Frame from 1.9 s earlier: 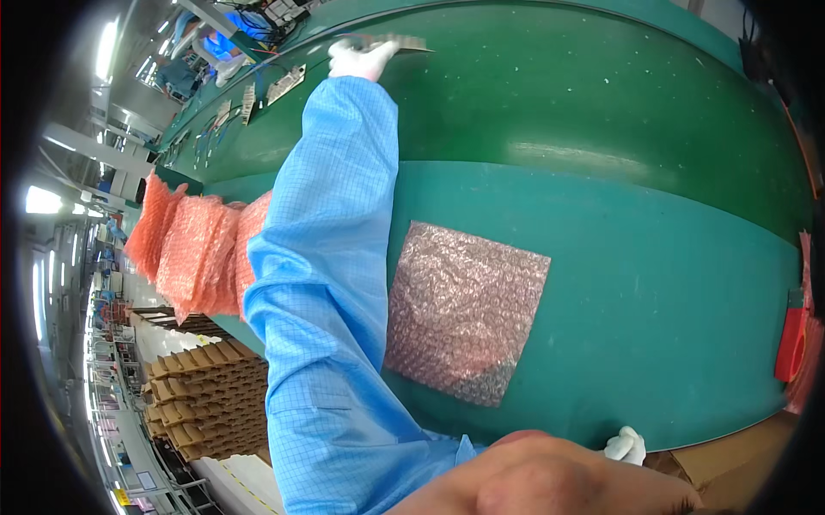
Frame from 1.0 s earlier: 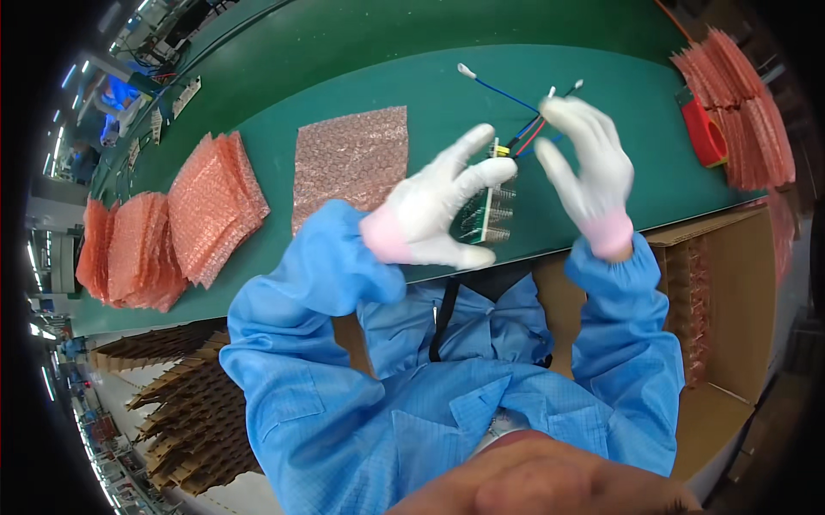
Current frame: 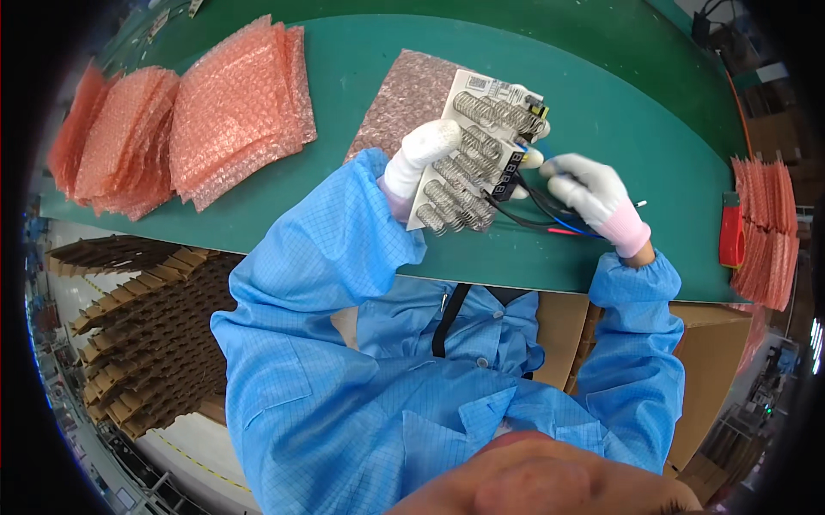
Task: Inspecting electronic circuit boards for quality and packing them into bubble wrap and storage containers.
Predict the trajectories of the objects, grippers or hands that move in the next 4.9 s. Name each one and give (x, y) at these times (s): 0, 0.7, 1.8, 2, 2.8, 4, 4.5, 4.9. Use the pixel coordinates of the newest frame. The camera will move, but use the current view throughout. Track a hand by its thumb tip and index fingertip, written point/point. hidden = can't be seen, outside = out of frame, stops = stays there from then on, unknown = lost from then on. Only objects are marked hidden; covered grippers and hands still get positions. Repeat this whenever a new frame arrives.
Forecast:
circuit board with springs and wires: (477, 152) (466, 142) (557, 248) (568, 234) (548, 246) (629, 204) (585, 210) (646, 218)
pink bubble wrap bag: (405, 106) (405, 106) (405, 106) (405, 106) (405, 106) (447, 111) (506, 170) (526, 166)
left hand: (450, 110)/(523, 108) (413, 88)/(521, 99) (539, 286)/(628, 217) (575, 258)/(590, 121) (562, 245)/(559, 221) (438, 184)/(436, 130) (493, 179)/(487, 176) (470, 95)/(476, 96)
right hand: (552, 181)/(546, 167) (568, 228)/(544, 178) (599, 253)/(569, 226) (628, 267)/(593, 218) (592, 257)/(592, 207) (660, 228)/(641, 187) (566, 237)/(620, 193) (646, 237)/(652, 221)

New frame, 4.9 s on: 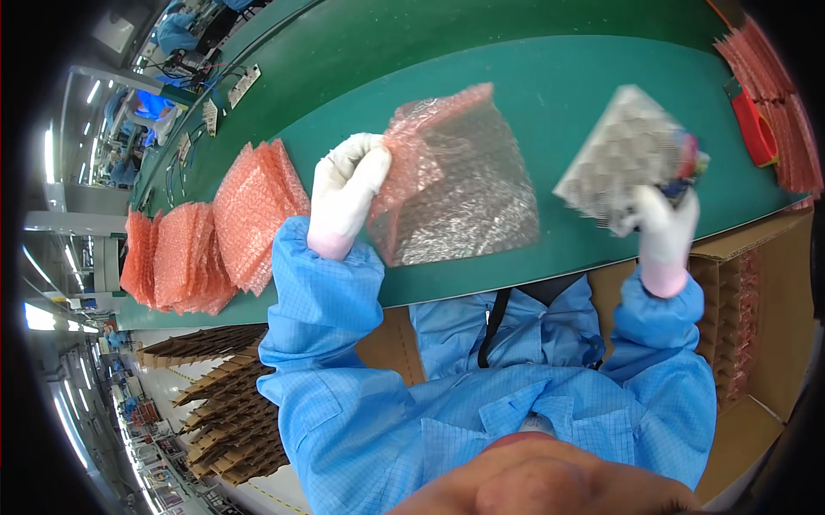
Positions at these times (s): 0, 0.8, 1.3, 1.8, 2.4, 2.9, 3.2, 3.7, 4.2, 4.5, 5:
circuit board with springs and wires: (625, 161) (498, 188) (528, 229) (510, 188) (518, 183) (761, 368) (708, 403) hidden hidden hidden hidden
pink bubble wrap bag: (454, 180) (518, 217) (562, 234) (526, 206) (525, 194) (763, 368) (711, 403) hidden hidden hidden hidden
left hand: (380, 151)/(390, 146) (550, 312)/(549, 297) (522, 300)/(557, 163) (514, 215)/(520, 173) (530, 233)/(506, 156) (605, 154)/(630, 127) (616, 144)/(633, 117) (602, 193)/(615, 156) (565, 137)/(559, 93) (424, 146)/(435, 116) (262, 115)/(250, 105)
right hand: (632, 182)/(637, 161) (514, 240)/(513, 178) (539, 283)/(527, 206) (633, 207)/(644, 157) (528, 242)/(548, 166) (762, 373)/(766, 382) (709, 404)/(713, 409) (723, 379)/(734, 381) (739, 368)/(749, 372) (786, 296)/(788, 293) (726, 216)/(721, 215)

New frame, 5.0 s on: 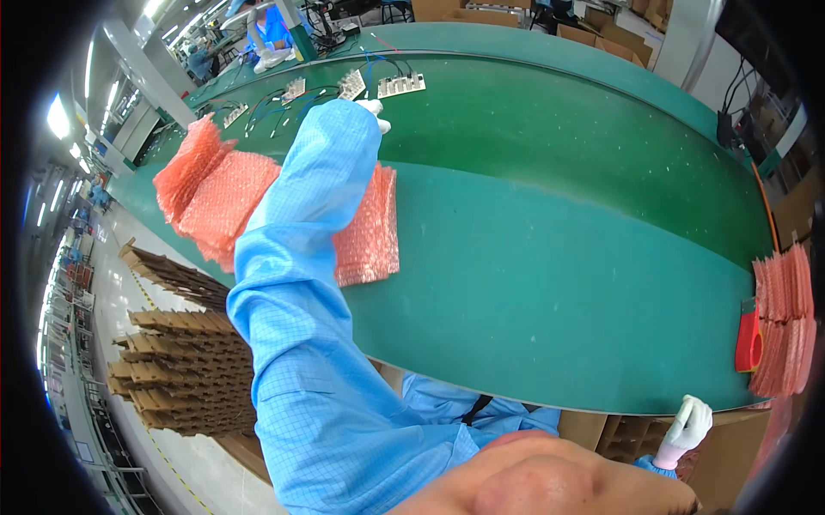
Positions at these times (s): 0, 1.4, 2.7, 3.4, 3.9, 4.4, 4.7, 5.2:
circuit board with springs and wires: (401, 85) (401, 85) (447, 91) (582, 261) (553, 360) (484, 330) (495, 325) (531, 307)
left hand: (382, 132)/(373, 112) (398, 109)/(388, 96) (451, 116)/(420, 86) (529, 274)/(580, 241) (522, 369)/(561, 322) (458, 224)/(494, 246) (473, 252)/(517, 261) (491, 266)/(536, 285)
right hand: (692, 403)/(689, 401) (692, 410)/(684, 418) (699, 412)/(690, 419) (681, 393)/(686, 394) (574, 336)/(604, 307) (535, 332)/(538, 305) (548, 344)/(539, 314) (566, 350)/(548, 322)

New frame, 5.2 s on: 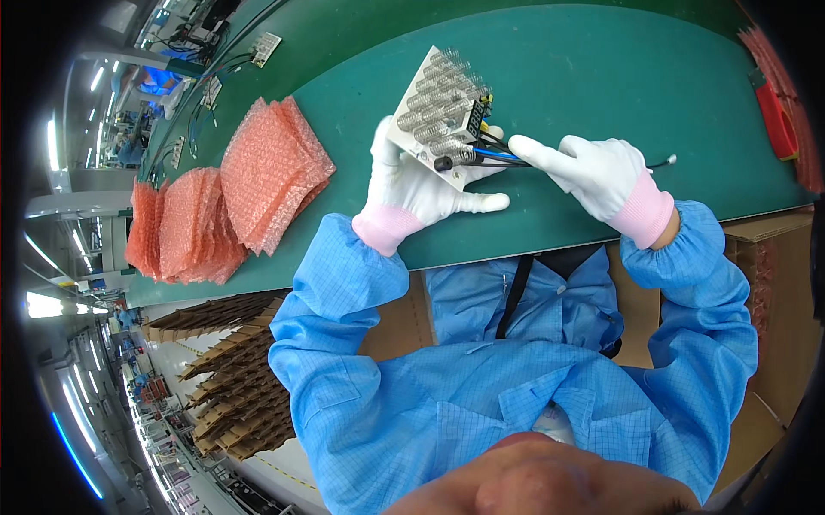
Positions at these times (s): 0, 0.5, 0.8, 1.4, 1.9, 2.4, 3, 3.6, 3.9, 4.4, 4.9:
circuit board with springs and wires: (441, 118) (513, 182) (516, 183) (505, 220) (540, 126) (561, 88) (603, 148) (544, 177) (560, 180) (580, 192) (547, 155)
pink bubble wrap bag: hidden hidden hidden hidden hidden (264, 172) (278, 110) (568, 161) (593, 179) (618, 200) (612, 184)
left hand: (393, 110)/(476, 107) (479, 220)/(523, 154) (479, 217)/(523, 142) (470, 166)/(540, 188) (525, 190)/(511, 80) (549, 172)/(544, 61) (264, 144)/(259, 140) (554, 291)/(566, 264) (515, 253)/(437, 17) (530, 261)/(551, 90) (563, 181)/(566, 135)
right hand: (564, 171)/(517, 143) (560, 179)/(541, 146) (560, 179)/(567, 175) (577, 211)/(582, 190) (558, 140)/(574, 79) (554, 128)/(546, 101) (630, 158)/(620, 100) (545, 214)/(556, 149) (566, 200)/(565, 146) (563, 222)/(572, 162) (675, 173)/(689, 133)

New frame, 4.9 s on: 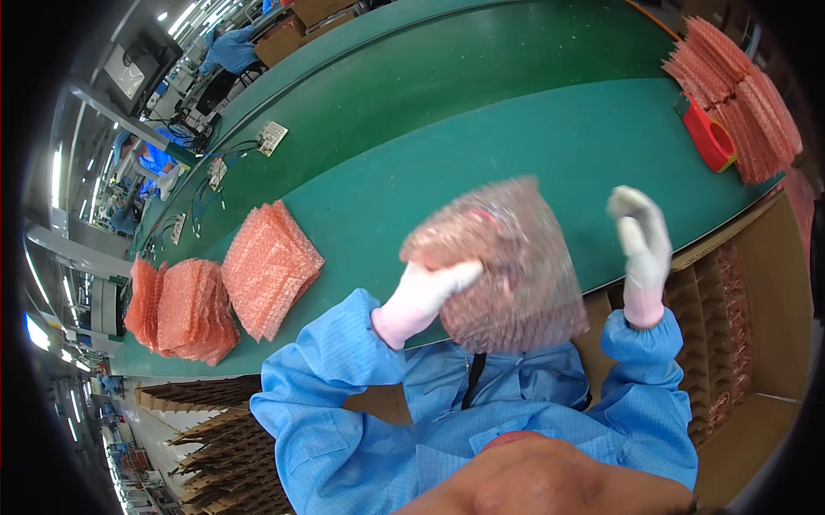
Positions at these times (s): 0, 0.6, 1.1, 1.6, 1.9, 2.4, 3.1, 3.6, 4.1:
circuit board with springs and wires: (467, 251) (531, 274) (728, 394) hidden hidden hidden hidden hidden hidden
pink bubble wrap bag: (496, 268) (598, 300) (728, 394) hidden hidden hidden hidden hidden hidden
circuit board with springs and wires: (271, 138) (271, 138) (271, 138) (271, 138) (271, 138) (271, 138) (271, 138) (288, 128) (345, 185)
left hand: (481, 270)/(484, 231) (535, 317)/(510, 222) (522, 244)/(528, 194) (519, 237)/(516, 194) (388, 197)/(380, 172) (276, 194)/(264, 187) (269, 134)/(248, 142) (241, 124)/(236, 124) (296, 87)/(313, 92)
right hand: (584, 237)/(597, 196) (544, 332)/(569, 258) (733, 391)/(747, 387) (713, 392)/(716, 388) (727, 375)/(730, 374) (753, 328)/(764, 320) (673, 247)/(674, 237) (679, 253)/(678, 243) (640, 229)/(639, 195)

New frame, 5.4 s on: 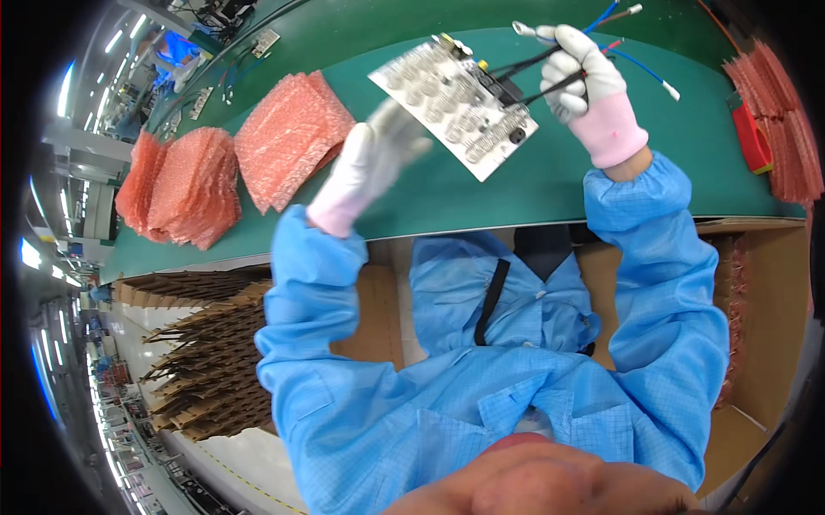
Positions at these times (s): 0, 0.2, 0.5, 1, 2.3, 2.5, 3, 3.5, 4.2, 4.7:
circuit board with springs and wires: (454, 106) (390, 103) (429, 74) (430, 90) (461, 98) (506, 145) (527, 176) (501, 184) (540, 83) (544, 118)
left hand: (366, 107)/(400, 79) (326, 106)/(444, 64) (375, 55)/(458, 53) (379, 79)/(446, 69) (440, 96)/(469, 80) (489, 185)/(506, 104) (497, 193)/(535, 119) (452, 94)/(498, 103) (532, 130)/(532, 38) (476, 136)/(464, 54)
right hand: (559, 31)/(535, 34) (513, 44)/(487, 49) (522, 63)/(503, 68) (500, 92)/(490, 95) (529, 135)/(522, 112) (546, 164)/(534, 138) (561, 150)/(573, 168) (567, 174)/(557, 143) (588, 69)/(567, 57) (565, 112)/(556, 96)

